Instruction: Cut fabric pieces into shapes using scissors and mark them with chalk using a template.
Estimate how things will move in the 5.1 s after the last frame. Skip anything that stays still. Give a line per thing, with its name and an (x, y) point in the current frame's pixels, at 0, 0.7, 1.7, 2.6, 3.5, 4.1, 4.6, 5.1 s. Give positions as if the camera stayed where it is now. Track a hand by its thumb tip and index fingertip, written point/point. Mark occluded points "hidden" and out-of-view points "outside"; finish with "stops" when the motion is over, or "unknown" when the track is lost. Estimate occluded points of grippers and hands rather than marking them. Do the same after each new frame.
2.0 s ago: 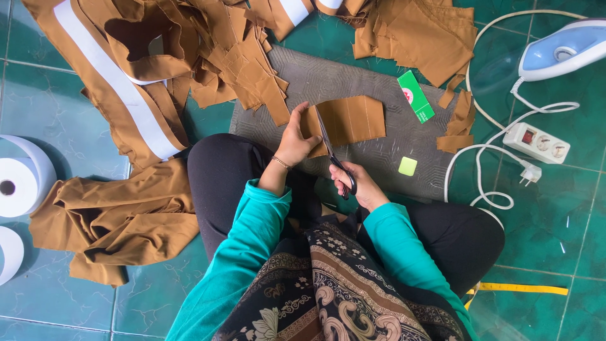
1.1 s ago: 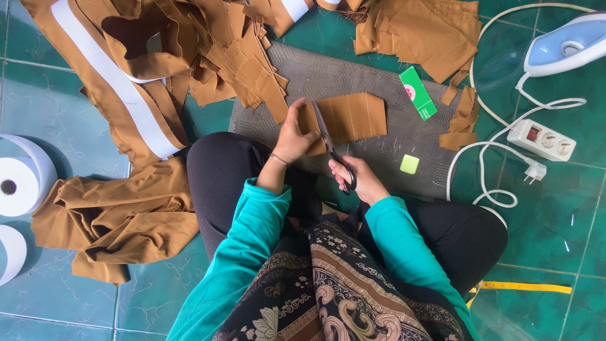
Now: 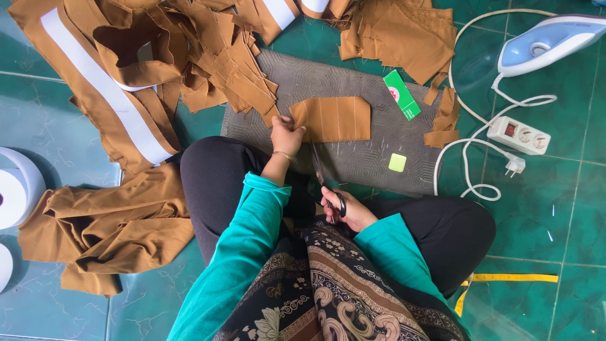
black-handled scissors: (323, 183) (329, 172) (326, 165) (323, 155) (318, 152) (317, 149) (346, 178) (338, 182)
small brown fabric strip: hidden hidden hidden hidden hidden (294, 118) (235, 71) (235, 71)
left hand: (303, 129)/(287, 122) (313, 139)/(310, 126) (319, 143)/(311, 124) (315, 142)/(307, 116) (311, 147)/(306, 124) (306, 138)/(300, 121) (320, 144)/(303, 129) (316, 130)/(304, 118)
right hand: (322, 187)/(321, 202) (326, 178)/(324, 191) (324, 172)/(327, 186) (320, 160)/(322, 174) (311, 159)/(317, 171) (310, 157)/(316, 168) (350, 180)/(337, 198) (339, 184)/(331, 203)

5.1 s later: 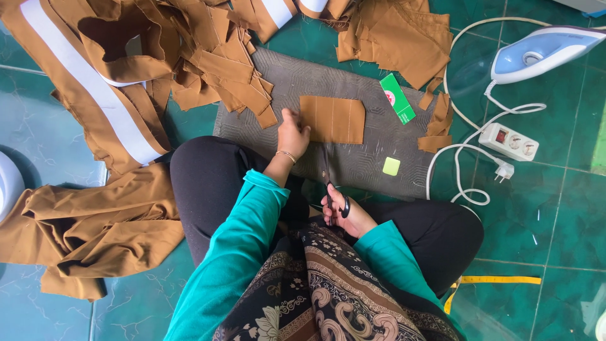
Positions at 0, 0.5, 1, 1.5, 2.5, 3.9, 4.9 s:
black-handled scissors: (329, 182) (325, 179) (323, 163) (323, 163) (319, 163) (316, 148) (316, 143)
chalk-lined brown fabric piece: (331, 119) (322, 107) (326, 115) (324, 116) (322, 118) (322, 119) (331, 117)
left hand: (308, 129)/(296, 117) (306, 129)/(305, 111) (311, 136)/(307, 117) (311, 138)/(307, 124) (310, 142)/(305, 122) (311, 143)/(303, 122) (298, 132)/(294, 115)
right hand: (330, 184)/(321, 203) (322, 185)/(321, 199) (321, 172)/(321, 184) (319, 171)/(319, 182) (318, 169)/(318, 183) (313, 157)/(316, 168) (311, 151)/(316, 163)

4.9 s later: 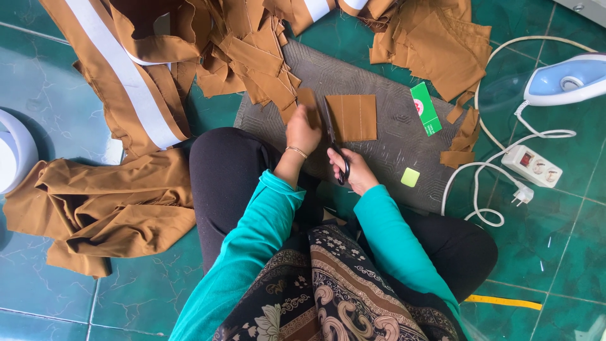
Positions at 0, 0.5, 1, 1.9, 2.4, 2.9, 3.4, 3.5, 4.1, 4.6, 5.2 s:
black-handled scissors: (333, 142) (351, 178) (345, 180) (344, 162) (344, 161) (342, 157) (342, 154) (342, 154) (343, 149) stops
small brown fabric strip: (308, 104) (263, 81) stops
left hand: (315, 128)/(313, 110) (331, 131)/(319, 113) (322, 123)/(326, 115) (339, 136)/(335, 123) (339, 136)/(335, 122) (336, 137)/(335, 119) (334, 137)/(335, 117) (334, 138)/(335, 116) (332, 138)/(333, 114) (333, 138)/(333, 113) (320, 123)/(316, 92)
right hand: (328, 150)/(331, 162) (348, 184)/(342, 199) (342, 188)/(339, 202) (341, 171)/(337, 182) (342, 170)/(337, 183) (337, 165)/(335, 179) (336, 161)/(334, 174) (336, 160)/(334, 174) (334, 157)/(337, 170) (335, 150)/(337, 163) (336, 150)/(338, 163)

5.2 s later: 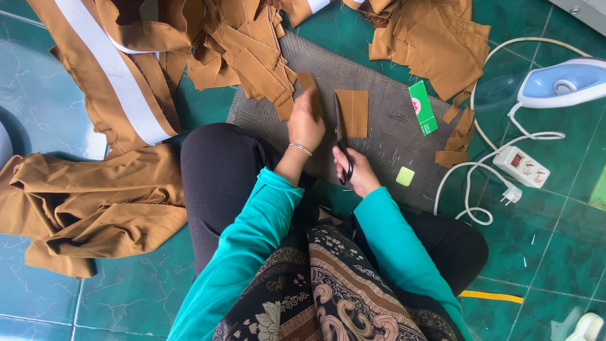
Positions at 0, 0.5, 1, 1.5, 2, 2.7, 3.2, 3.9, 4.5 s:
black-handled scissors: (341, 142) (350, 179) (344, 175) (348, 173) (342, 164) (339, 161) (338, 157) (339, 156) (339, 149)
chalk-lined brown fabric piece: (353, 114) (353, 114) (353, 114) (349, 108) (338, 111) stops
small brown fabric strip: (310, 92) (284, 88) stops
left hand: (317, 118)/(313, 86) (331, 128)/(322, 114) (328, 120)/(322, 110) (334, 128)/(332, 110) (333, 129)/(328, 117) stops
right hand: (332, 147)/(334, 160) (350, 183)/(340, 199) (344, 182)/(335, 197) (344, 176)/(337, 190) (337, 173)/(332, 183) (334, 169)/(329, 181) (331, 167)/(329, 180) (336, 164)/(330, 177) (335, 158)/(329, 172)

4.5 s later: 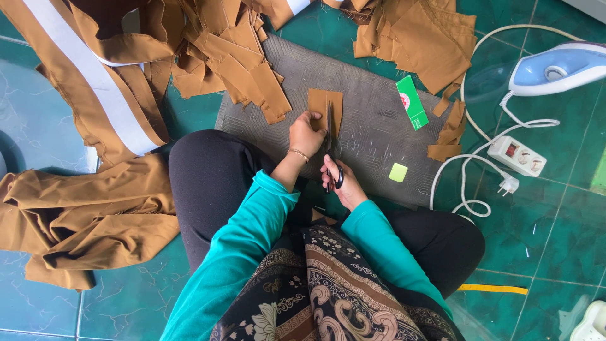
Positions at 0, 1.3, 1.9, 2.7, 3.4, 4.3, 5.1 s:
black-handled scissors: (330, 147) (331, 138) (370, 130) (374, 126) (384, 128) (439, 120) (496, 106)
chalk-lined brown fabric piece: (326, 111) (326, 112) (336, 110) (342, 100) hidden hidden hidden
long brown fabric piece: hidden hidden hidden hidden hidden (418, 17) (437, 23)
left hand: (324, 129)/(320, 116) (322, 132)/(319, 119) (286, 90)/(266, 50) (306, 152)/(307, 133) (310, 159)/(308, 130) (369, 51)/(366, 39) (405, 10)/(404, 9)
right hand: (326, 156)/(322, 170) (323, 142)/(324, 156) (355, 148)/(366, 154) (335, 131)/(342, 120) (369, 136)/(378, 123) (378, 142)/(383, 127) (423, 135)/(436, 121)

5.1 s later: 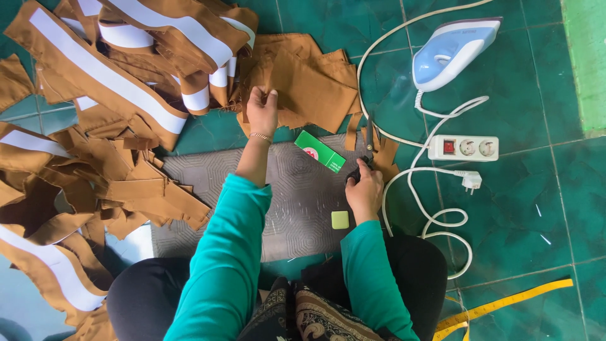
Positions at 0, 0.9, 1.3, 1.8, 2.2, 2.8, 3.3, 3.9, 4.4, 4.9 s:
black-handled scissors: (368, 153) outside stops
green and white card template: (320, 152) (320, 152) (320, 152) (320, 152) (320, 152) (320, 152) (320, 152) (335, 191) (241, 249) (239, 245)
long brown fabric piece: (305, 89) (281, 256) (273, 298) (229, 273) (305, 236) (314, 254) (332, 246) (322, 259) (325, 262) (323, 250)
bunch of brown fabric strips: (163, 195) (163, 195) (163, 195) (163, 195) (163, 195) (127, 236) (131, 257) stops
left hand: (273, 93)/(272, 92) (256, 296)/(273, 292) (234, 269)/(245, 254) (237, 274)/(242, 266) (216, 259)/(199, 257) (124, 232)/(91, 227) (258, 276)/(234, 249) (240, 258)/(232, 252) (242, 262)/(244, 261) (243, 259)/(245, 254)
right hand: (352, 180)/(360, 161) (306, 292)/(302, 286) (308, 314)/(313, 312) (294, 264)/(302, 255) (385, 220)/(391, 220) (367, 247)/(375, 237) (421, 227)/(452, 235) (330, 207)/(334, 204) (294, 270)/(288, 260) (342, 221)/(344, 214)

